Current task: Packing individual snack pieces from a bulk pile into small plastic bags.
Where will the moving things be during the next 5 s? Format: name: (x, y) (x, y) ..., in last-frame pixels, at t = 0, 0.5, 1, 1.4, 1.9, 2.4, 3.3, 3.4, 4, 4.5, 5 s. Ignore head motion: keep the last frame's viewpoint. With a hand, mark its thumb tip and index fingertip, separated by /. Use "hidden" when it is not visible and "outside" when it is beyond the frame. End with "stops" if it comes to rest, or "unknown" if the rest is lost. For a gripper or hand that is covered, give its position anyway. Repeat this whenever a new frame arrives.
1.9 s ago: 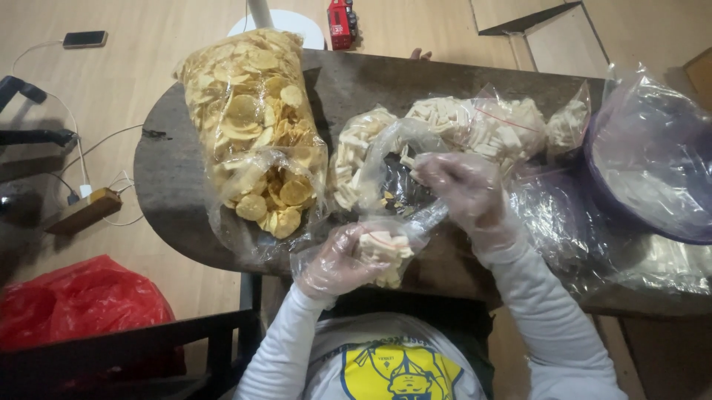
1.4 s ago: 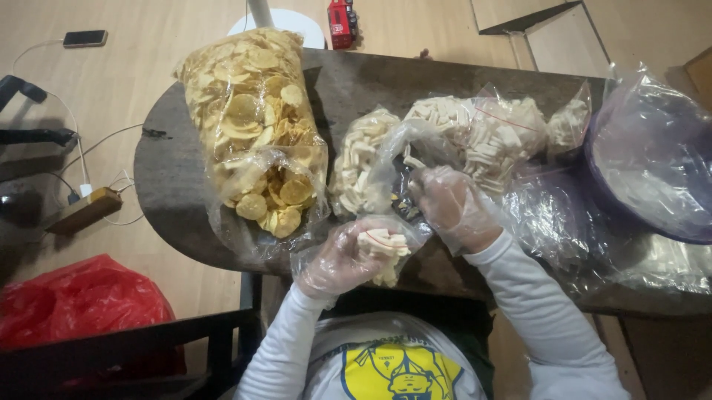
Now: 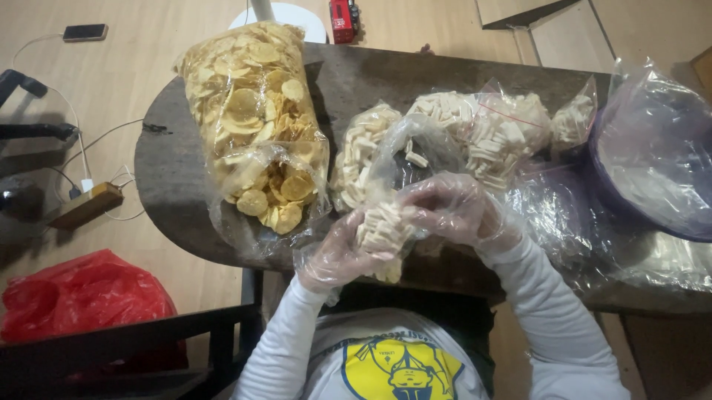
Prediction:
small zip bag of white snack sticks: (385, 239) (386, 239) (388, 242) (386, 244) (381, 251) (390, 237) (425, 250) (437, 249) (498, 243) (537, 138) (555, 139)
left hand: (392, 264)/(392, 224) (395, 250)/(389, 214) (395, 264)/(387, 217) (390, 262)/(390, 207) (396, 262)/(385, 217) (405, 264)/(391, 220) (425, 229)/(419, 220) (436, 236)/(430, 223) (471, 226)/(468, 206) (465, 234)/(468, 219) (477, 239)/(481, 228)
right hand: (411, 218)/(409, 207) (415, 214)/(408, 205) (409, 211)/(404, 202) (404, 213)/(397, 203) (405, 254)/(396, 240) (419, 229)/(416, 232) (447, 230)/(449, 223) (458, 237)/(461, 229) (539, 242)/(535, 229) (580, 112)/(579, 107) (598, 102)/(598, 106)

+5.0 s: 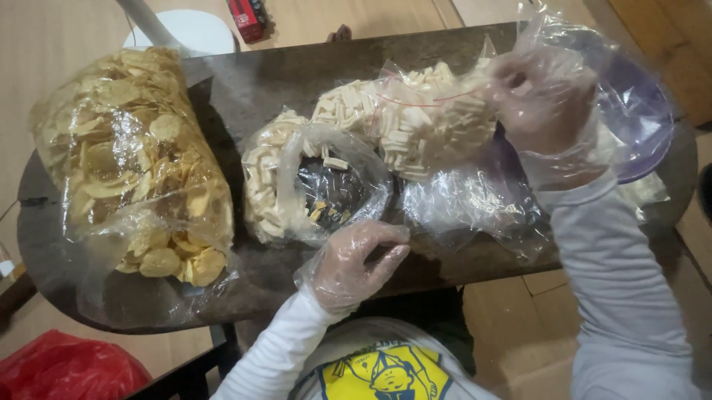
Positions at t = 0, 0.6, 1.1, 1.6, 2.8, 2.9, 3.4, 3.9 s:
small clear zip bag: hidden hidden (490, 208) (487, 202) (497, 204) (496, 206) (504, 222) (414, 242)
left hand: (402, 252)/(402, 240) (410, 252)/(413, 237) (474, 222)/(486, 203) (478, 224)/(476, 200) (474, 191)/(498, 151) (470, 210)/(488, 157) (488, 230)/(479, 164) (380, 236)/(387, 228)
right hand: (493, 70)/(493, 74) (495, 166)/(490, 185) (494, 214)/(493, 198) (481, 222)/(501, 204) (506, 210)/(512, 194) (520, 208)/(521, 188) (598, 237)/(593, 232) (486, 215)/(484, 219)

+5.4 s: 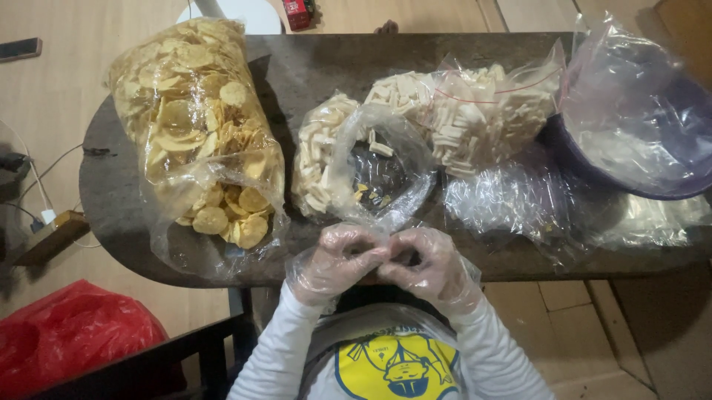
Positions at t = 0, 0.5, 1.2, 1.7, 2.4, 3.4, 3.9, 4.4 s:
left hand: (390, 251)/(382, 248) (396, 244)/(384, 240) (375, 247)/(386, 231) (381, 237)/(380, 239) (362, 247)/(356, 230) (386, 252)/(367, 228) (376, 238)/(365, 234) (381, 240)/(369, 232)
right hand: (375, 263)/(385, 251) (387, 248)/(392, 252) (391, 247)/(393, 244) (384, 252)/(392, 251) (407, 239)/(424, 204) (412, 230)/(429, 207) (421, 233)/(423, 230) (420, 236)/(421, 242)

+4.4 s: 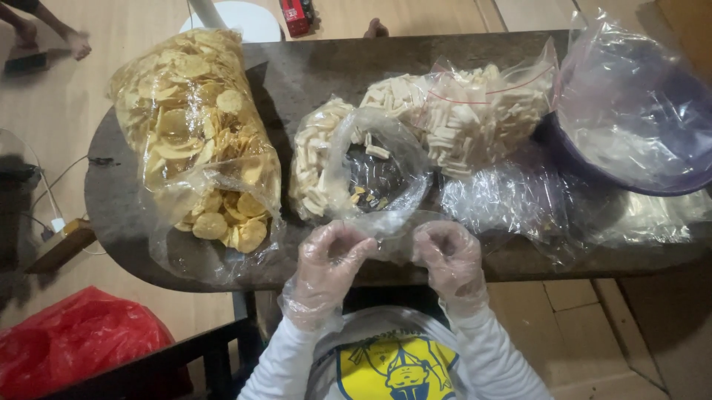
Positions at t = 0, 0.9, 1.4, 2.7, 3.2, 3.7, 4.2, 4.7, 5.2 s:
small clear zip bag: (392, 240) (395, 238) (398, 239) (403, 250) (411, 289) (409, 291) (395, 225) (391, 241) (398, 254)
left hand: (378, 243)/(366, 235) (367, 235)/(372, 206) (370, 237)/(373, 209) (394, 257)/(381, 238) (421, 280)/(413, 267) (412, 246)/(409, 246) (374, 258)/(383, 213) (399, 256)/(395, 227) (417, 276)/(423, 251)
right hand: (417, 239)/(418, 245) (429, 236)/(426, 237) (428, 232)/(421, 240) (432, 224)/(413, 222) (408, 266)/(400, 254) (426, 243)/(419, 250) (434, 227)/(421, 214) (422, 273)/(401, 223) (433, 300)/(392, 252)

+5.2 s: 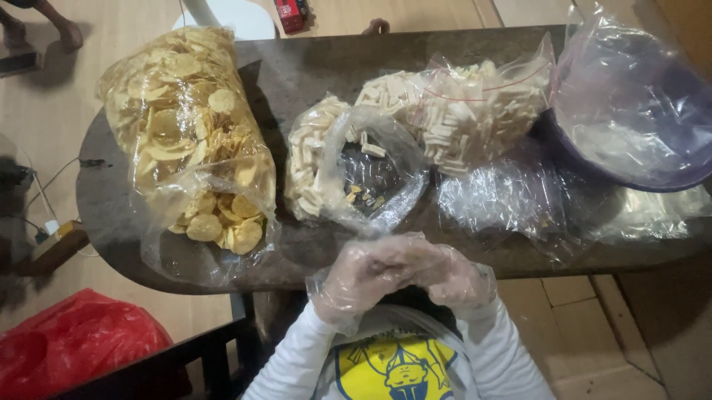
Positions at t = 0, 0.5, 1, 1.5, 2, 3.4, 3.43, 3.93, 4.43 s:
small clear zip bag: (395, 253) (373, 236) (380, 272) (374, 268) (363, 264) (376, 283) (376, 283) (372, 278) (364, 265)
left hand: (415, 274)/(420, 249) (365, 257)/(357, 225) (386, 316)/(388, 232) (371, 286)/(375, 239) (349, 253)/(346, 227) (395, 324)/(391, 256) (396, 322)/(389, 255) (387, 307)/(388, 251) (387, 292)/(380, 241)
right hand: (431, 299)/(390, 251) (417, 281)/(391, 258) (385, 315)/(375, 291) (401, 310)/(389, 295) (400, 314)/(387, 292) (385, 321)/(381, 304) (386, 318)/(381, 305) (388, 307)/(366, 289) (398, 287)/(379, 265)

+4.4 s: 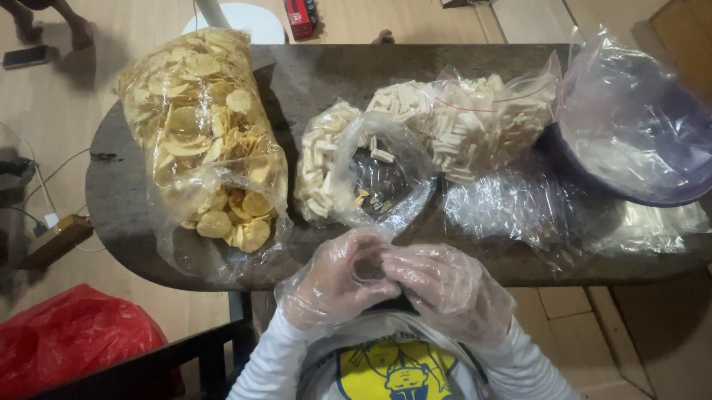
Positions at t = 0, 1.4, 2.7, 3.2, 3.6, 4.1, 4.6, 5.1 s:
small clear zip bag: (372, 264) (344, 247) (327, 229) (329, 229) (336, 238) (338, 240) (339, 238) (347, 233)
large open plastic bag of white snack sticks: (366, 169) (366, 169) (352, 161) (350, 166) stops
pinch of white snack sticks: hidden hidden hidden hidden hidden (365, 181) (371, 189) (367, 216)
left hand: (394, 292)/(388, 241) (378, 255)/(357, 228) (362, 223)/(334, 229) (367, 227)/(332, 227) (378, 239)/(342, 226) (383, 251)/(343, 224) (385, 247)/(345, 220) (385, 238)/(356, 208)
right hand: (404, 288)/(388, 264) (374, 226)/(346, 204) (339, 179)/(327, 152) (341, 200)/(342, 184) (377, 172)/(344, 167) (360, 190)/(358, 178) (383, 185)/(378, 179) (379, 214)/(377, 208)

